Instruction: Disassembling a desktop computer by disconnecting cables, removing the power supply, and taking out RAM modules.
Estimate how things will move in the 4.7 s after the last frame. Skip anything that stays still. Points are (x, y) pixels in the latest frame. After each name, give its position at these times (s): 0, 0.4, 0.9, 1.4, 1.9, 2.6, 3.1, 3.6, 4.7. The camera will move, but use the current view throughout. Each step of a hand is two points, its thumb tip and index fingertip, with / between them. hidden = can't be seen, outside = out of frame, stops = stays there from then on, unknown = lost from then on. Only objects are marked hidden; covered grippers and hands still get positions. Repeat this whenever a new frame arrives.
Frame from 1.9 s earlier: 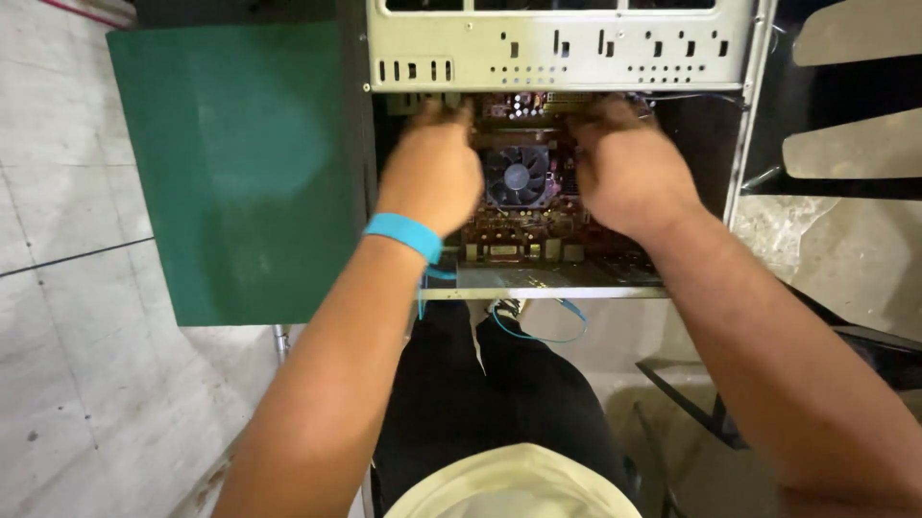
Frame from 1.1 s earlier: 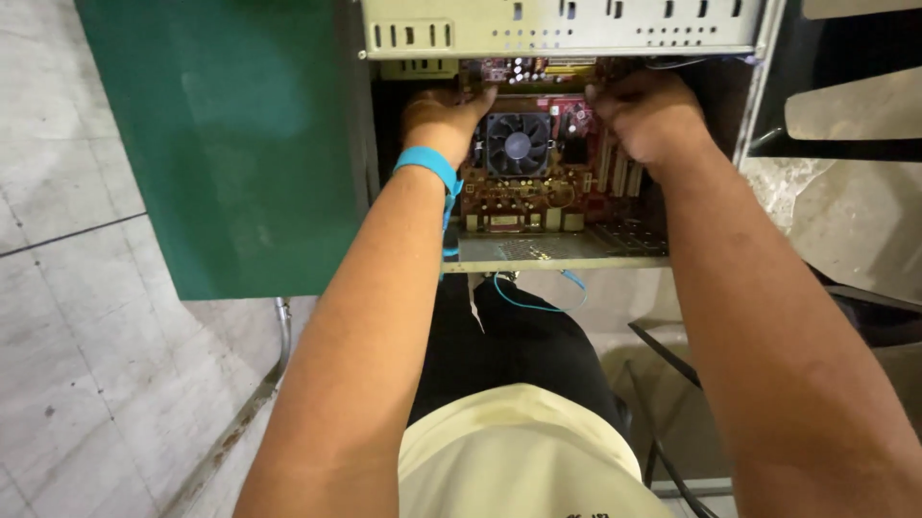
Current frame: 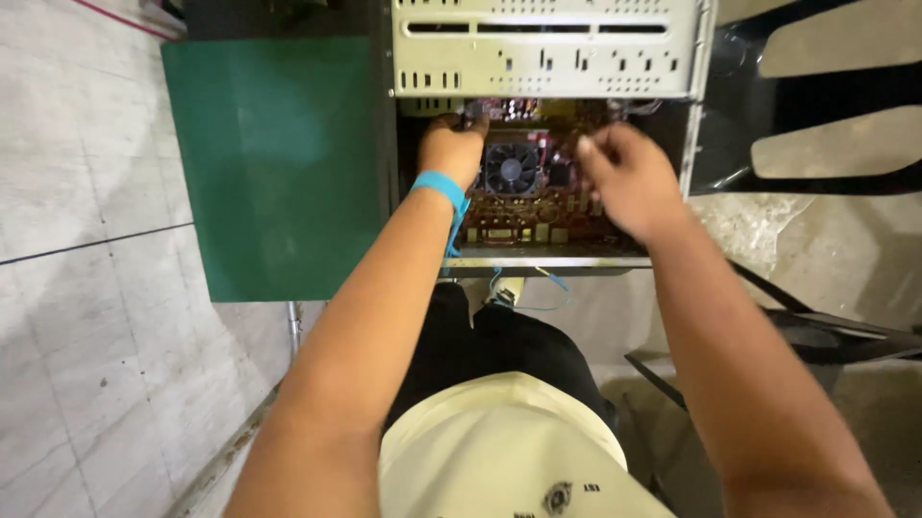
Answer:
left hand: (485, 116)/(469, 130) (422, 170)/(436, 164) (423, 191)/(432, 192) (313, 93)/(340, 99) (401, 96)/(372, 70) (388, 82)/(378, 71) (393, 85)/(373, 78) (387, 78)/(376, 76) outside
right hand: (584, 148)/(582, 161) (626, 202)/(628, 220) (622, 204)/(620, 213) (630, 199)/(631, 208) (623, 204)/(620, 214) (664, 192)/(656, 185) (688, 144)/(693, 129) (689, 141)/(688, 125) (689, 147)/(685, 130)

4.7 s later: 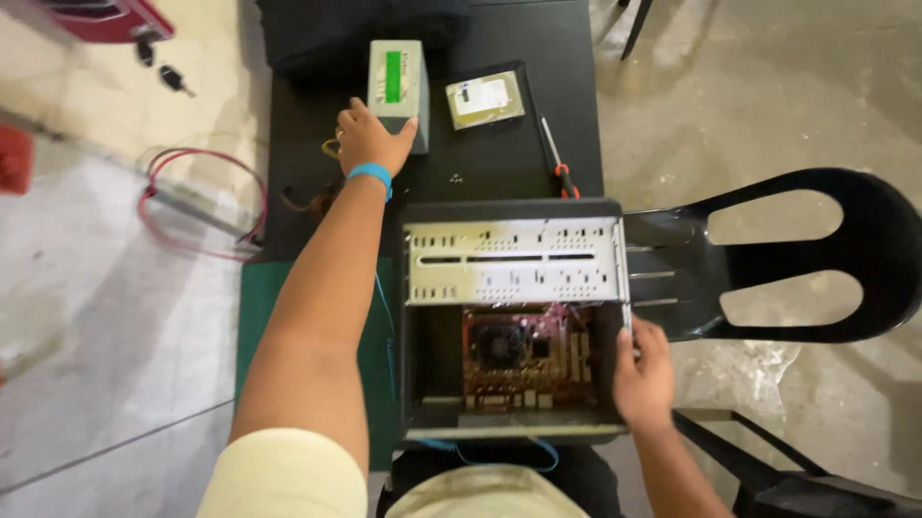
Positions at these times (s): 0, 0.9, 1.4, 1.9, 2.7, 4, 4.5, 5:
grey power supply with green label: (398, 91) (375, 79) (312, 108) (435, 227) (714, 349) (596, 298) (594, 300) (610, 277)
left hand: (415, 123)/(355, 105) (395, 106)/(333, 86) (322, 177)/(197, 135) (424, 361)/(290, 325) (390, 475)/(317, 382) (459, 421)/(435, 393) (444, 419)/(414, 384) (379, 468)/(391, 445)
right hand: (629, 332)/(625, 318) (627, 333)/(623, 311) (505, 299)/(520, 242) (415, 339)/(415, 211) (744, 455)/(720, 397) (615, 344)/(597, 304) (620, 339)/(593, 302) (652, 387)/(563, 198)

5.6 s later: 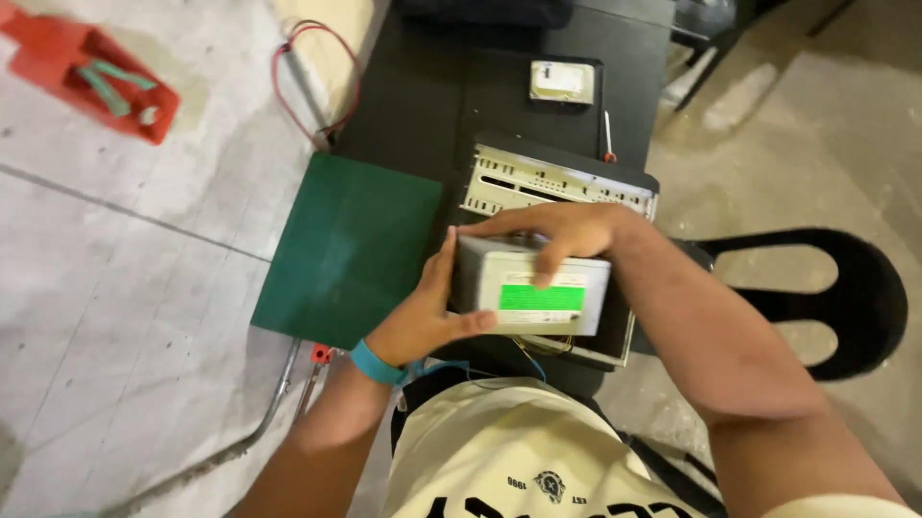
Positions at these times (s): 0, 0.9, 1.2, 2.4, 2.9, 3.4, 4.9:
grey power supply with green label: (530, 285) (522, 266) (535, 278) (504, 276) (478, 284) (475, 279) (459, 282)
left hand: (496, 325)/(450, 227) (527, 298)/(468, 242) (530, 312)/(473, 247) (441, 328)/(452, 328) (429, 320)/(435, 309) (424, 315)/(433, 306) (432, 329)/(444, 321)
right hand: (534, 287)/(467, 231) (605, 255)/(573, 262) (616, 263)/(574, 257) (535, 246)/(518, 252) (498, 238)/(486, 237) (489, 234)/(474, 246) (478, 234)/(493, 242)

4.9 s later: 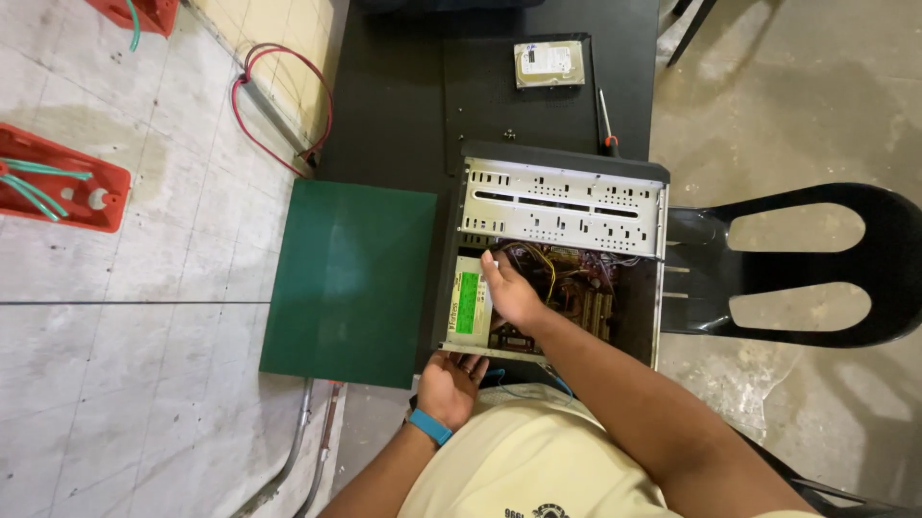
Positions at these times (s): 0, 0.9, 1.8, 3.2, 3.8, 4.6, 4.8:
left hand: (447, 348)/(459, 338) (428, 329)/(463, 332) (430, 321)/(456, 318) (445, 356)/(448, 350) (448, 345)/(453, 340) (443, 386)/(456, 371) (438, 359)/(443, 354)
right hand: (484, 252)/(499, 251) (481, 260)/(496, 263) (483, 253)/(491, 256) (462, 255)/(480, 268) (464, 253)/(475, 268) (465, 266)/(474, 274) (473, 261)/(479, 270)

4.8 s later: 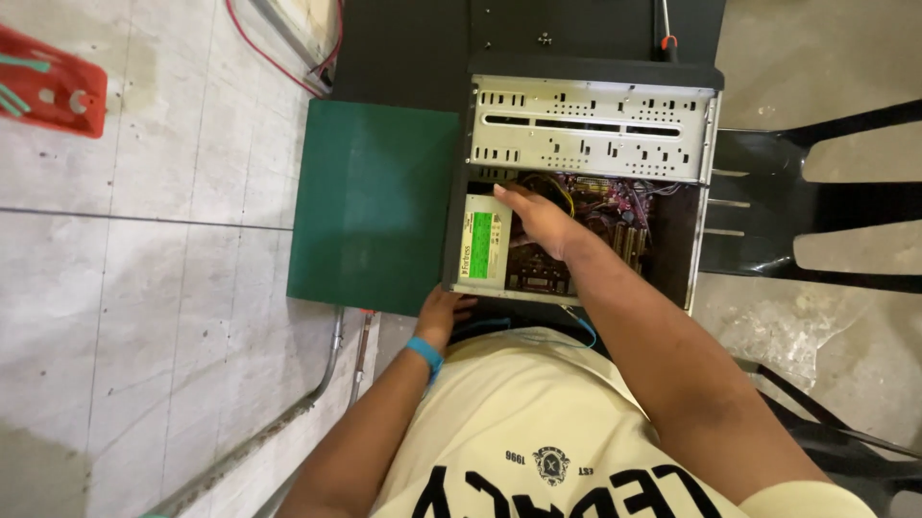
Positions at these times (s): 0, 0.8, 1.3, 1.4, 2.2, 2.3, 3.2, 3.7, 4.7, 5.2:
orange and black screwdriver: (667, 39) (667, 39) (667, 39) (667, 39) (667, 49) (668, 46) (548, 24) (542, 32) outside (714, 273)
left hand: (456, 293)/(463, 288) (477, 313)/(502, 206) (474, 310)/(504, 204) (473, 311)/(504, 203) (505, 307)/(512, 210) (502, 300)/(513, 205) (495, 287)/(509, 211) (489, 276)/(505, 214) (480, 307)/(507, 198) (478, 309)/(506, 194)
right hand: (485, 182)/(495, 196) (511, 193)/(523, 201) (736, 230)/(716, 229) (734, 232)/(713, 232) (673, 53)/(683, 71) (663, 58)/(680, 66) (556, 31)/(551, 25) (561, 23)/(550, 30) outside (653, 276)/(663, 263)

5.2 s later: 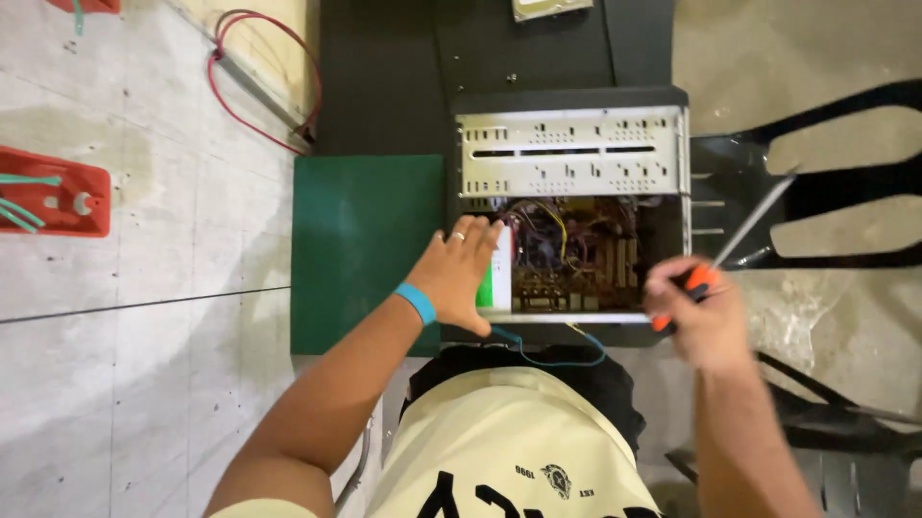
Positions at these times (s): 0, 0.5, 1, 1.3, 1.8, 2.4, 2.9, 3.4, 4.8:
orange and black screwdriver: (706, 273) (598, 366) (555, 357) (538, 346) (533, 347) (531, 343) (536, 344) (535, 346) (506, 365)
small metal screw: hidden (554, 369) (517, 349) (505, 328) (505, 323) (504, 319) hidden hidden hidden
left hand: (485, 336)/(498, 222) (502, 334)/(498, 226) (507, 333)/(498, 226) (505, 319)/(497, 224) (507, 310)/(499, 223) (505, 311)/(498, 223) (507, 310)/(500, 223) (507, 312)/(499, 223) (515, 301)/(498, 222)
right hand: (649, 283)/(656, 270) (557, 377)/(560, 364) (521, 357)/(525, 350) (506, 337)/(510, 333) (506, 328)/(508, 328) (504, 325)/(506, 327) (508, 326)/(507, 330) (507, 321)/(513, 332) (479, 357)/(481, 356)

